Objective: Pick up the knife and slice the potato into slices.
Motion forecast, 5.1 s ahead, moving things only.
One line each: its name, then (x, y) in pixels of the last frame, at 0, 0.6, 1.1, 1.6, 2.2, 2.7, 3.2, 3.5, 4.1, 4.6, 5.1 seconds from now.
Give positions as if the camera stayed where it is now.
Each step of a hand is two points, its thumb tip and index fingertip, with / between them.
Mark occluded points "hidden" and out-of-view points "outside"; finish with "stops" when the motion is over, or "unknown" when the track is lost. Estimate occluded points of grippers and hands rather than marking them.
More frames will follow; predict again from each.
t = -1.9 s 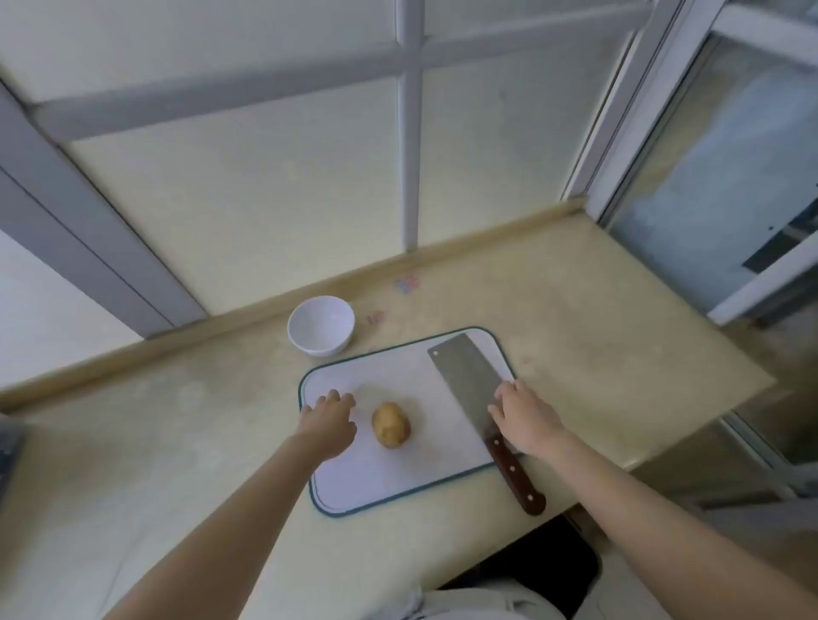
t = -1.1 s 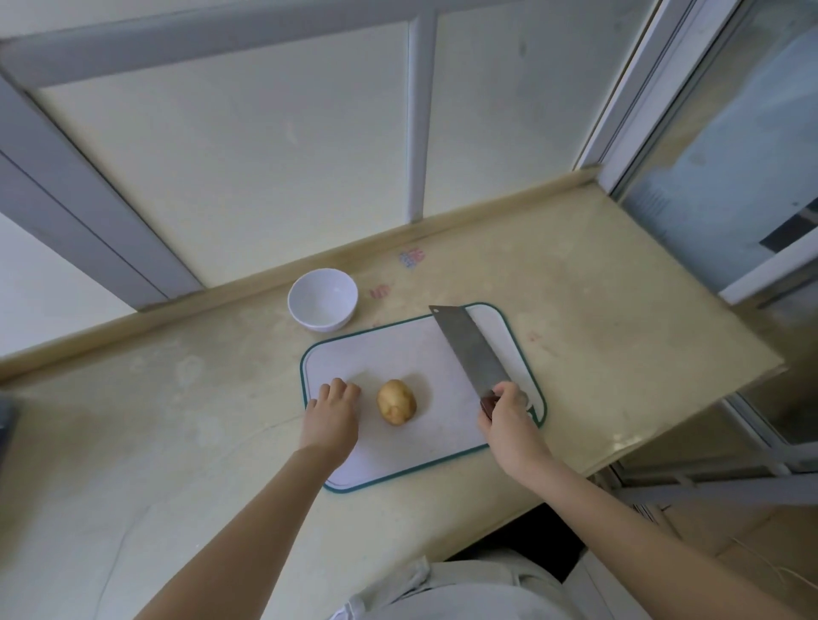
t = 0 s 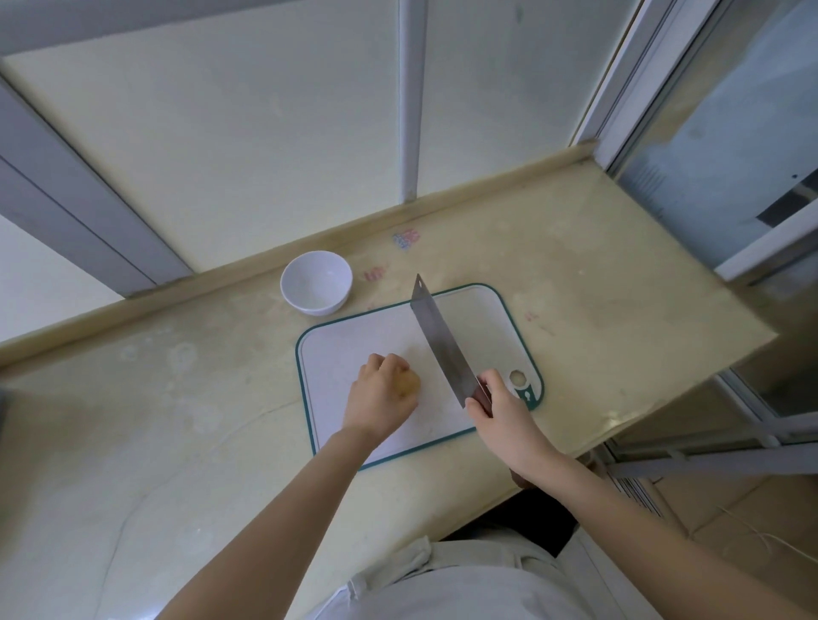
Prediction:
cleaver with wooden handle: (452, 362) (434, 368) (428, 369) (427, 364) (438, 379) (430, 377) (431, 381) (436, 377) (434, 373) (430, 374) (420, 362)
right hand: (467, 397)/(472, 391) (455, 406)/(467, 409) (452, 399)/(464, 406) (451, 397)/(462, 403) (461, 414)/(472, 423) (451, 412)/(461, 419) (454, 422)/(467, 430) (447, 415)/(468, 428) (452, 418)/(467, 423) (451, 417)/(466, 423) (439, 394)/(446, 400)

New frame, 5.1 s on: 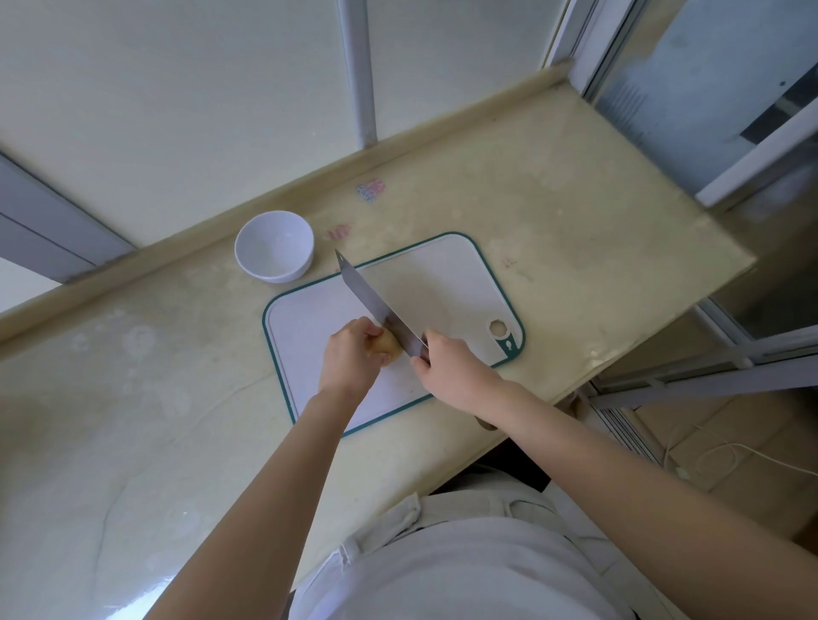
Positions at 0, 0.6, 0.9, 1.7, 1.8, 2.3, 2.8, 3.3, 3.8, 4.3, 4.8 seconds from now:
cleaver with wooden handle: (392, 322) (399, 332) (397, 330) (408, 341) (410, 340) (403, 339) (400, 335) (413, 328) (416, 345) (411, 345) (402, 335)
potato: (383, 345) (386, 345) (385, 343) (383, 343) (385, 343) (385, 346) (387, 345) (391, 343) (394, 358) stops
left hand: (378, 350)/(378, 332) (380, 354)/(379, 331) (377, 349)/(378, 329) (379, 348)/(379, 328) (378, 346)/(380, 327) (377, 350)/(378, 331) (379, 350)/(379, 330) (396, 351)/(385, 334) (398, 368)/(388, 355) stops
right hand: (416, 354)/(424, 359) (417, 355)/(433, 375) (421, 356)/(433, 373) (437, 368)/(449, 383) (437, 364)/(450, 381) (427, 369)/(442, 384) (425, 370)/(439, 381) (433, 360)/(450, 368) (439, 383)/(455, 391) (438, 380)/(452, 391) (424, 363)/(434, 374)

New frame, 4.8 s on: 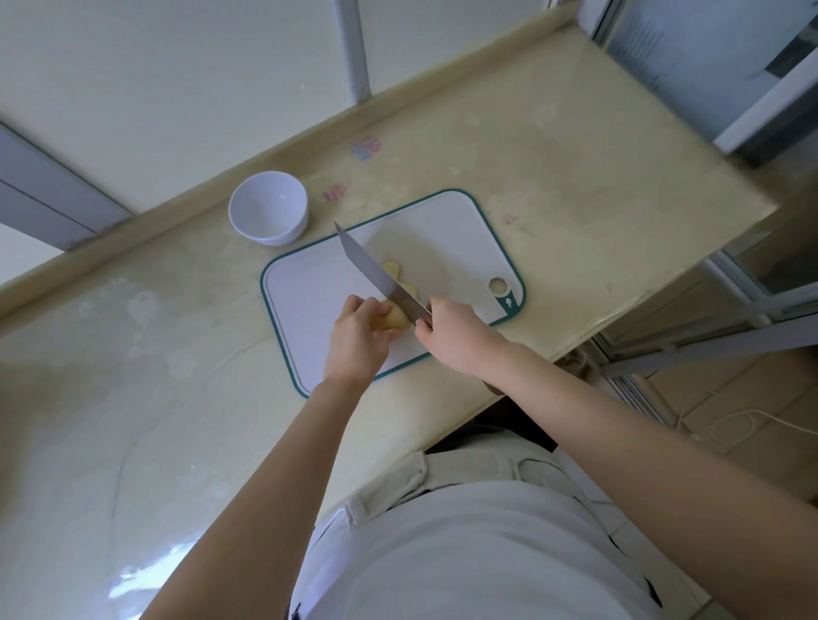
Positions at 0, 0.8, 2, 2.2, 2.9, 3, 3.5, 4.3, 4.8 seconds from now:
cleaver with wooden handle: (395, 290) (405, 305) (401, 300) (395, 297) (405, 306) (402, 306) (391, 297) (385, 292) (385, 291)
right hand: (418, 318)/(428, 329) (432, 340)/(443, 353) (431, 334)/(444, 348) (429, 330)/(441, 345) (438, 340)/(449, 357) (435, 339)/(447, 357) (421, 331)/(432, 347) (414, 328)/(421, 340) (415, 326)/(423, 338)

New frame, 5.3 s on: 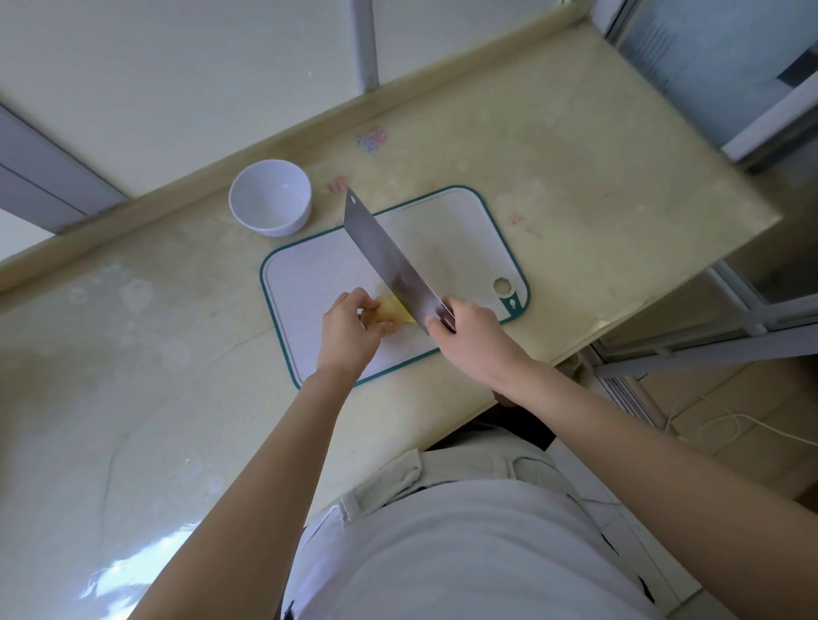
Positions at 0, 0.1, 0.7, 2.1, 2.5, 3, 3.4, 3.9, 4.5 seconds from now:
cleaver with wooden handle: (401, 275) (400, 282) (399, 293) (393, 297) (409, 315) (411, 306) (408, 295) (406, 301) (398, 296)
right hand: (432, 314)/(449, 332) (433, 318)/(451, 336) (432, 331)/(439, 345) (424, 333)/(432, 347) (441, 353)/(455, 368) (434, 340)/(453, 358) (436, 324)/(458, 351) (437, 335)/(456, 357) (427, 330)/(438, 349)

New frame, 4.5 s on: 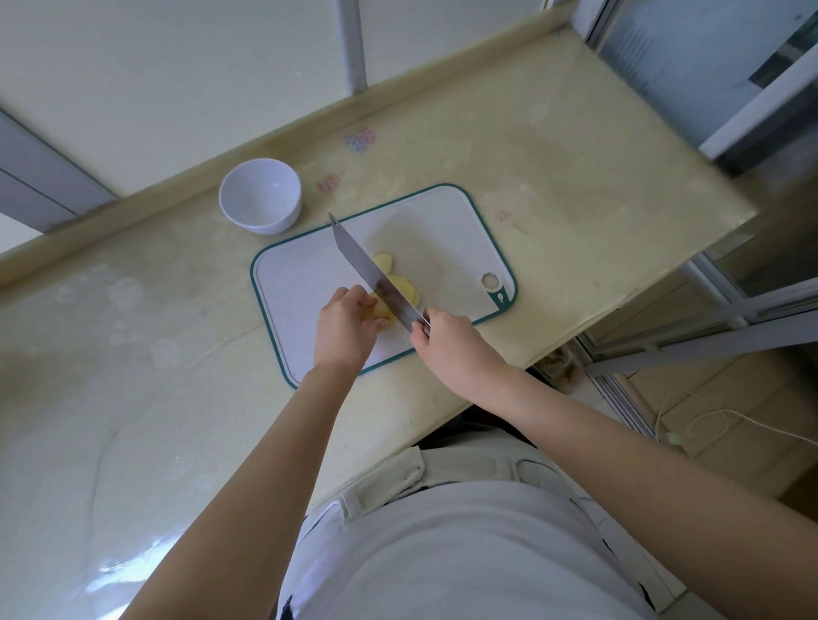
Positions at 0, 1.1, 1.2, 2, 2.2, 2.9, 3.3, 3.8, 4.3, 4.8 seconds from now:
cleaver with wooden handle: (386, 289) (386, 294) (389, 299) (388, 305) (391, 307) (402, 292) (398, 296) (393, 295) (383, 289) (392, 304)
right hand: (416, 321)/(427, 340) (413, 326)/(426, 346) (418, 332)/(431, 352) (418, 341)/(431, 356) (420, 342)/(434, 360) (426, 329)/(448, 348) (428, 334)/(444, 353) (425, 332)/(436, 352) (410, 323)/(425, 340) (422, 343)/(438, 360)

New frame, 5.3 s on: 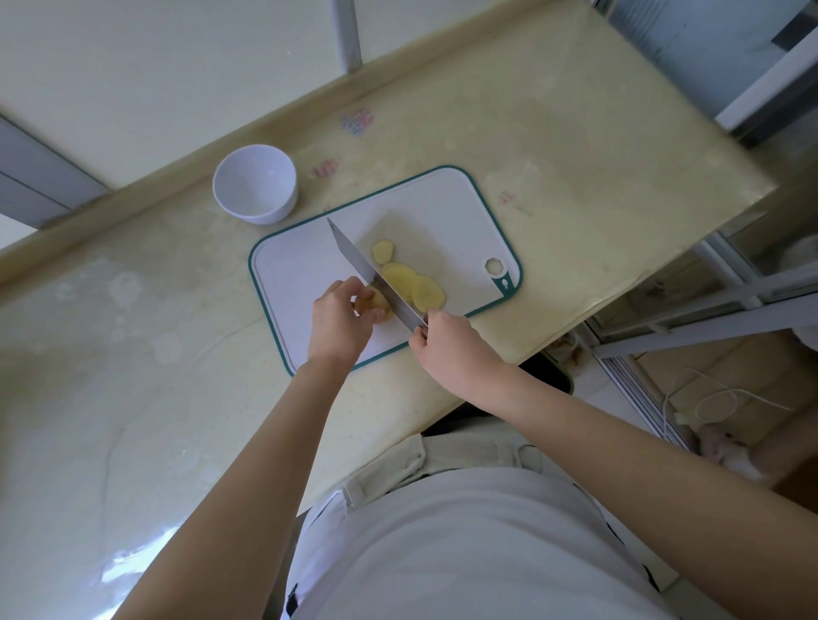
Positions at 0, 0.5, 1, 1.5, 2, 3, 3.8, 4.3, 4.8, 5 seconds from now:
right hand: (418, 327)/(432, 344) (428, 339)/(440, 356) (418, 335)/(427, 347) (421, 324)/(436, 339) (420, 317)/(432, 336) (416, 325)/(431, 342) (411, 315)/(426, 337) (418, 325)/(434, 344) (429, 329)/(446, 348) (435, 334)/(451, 350)

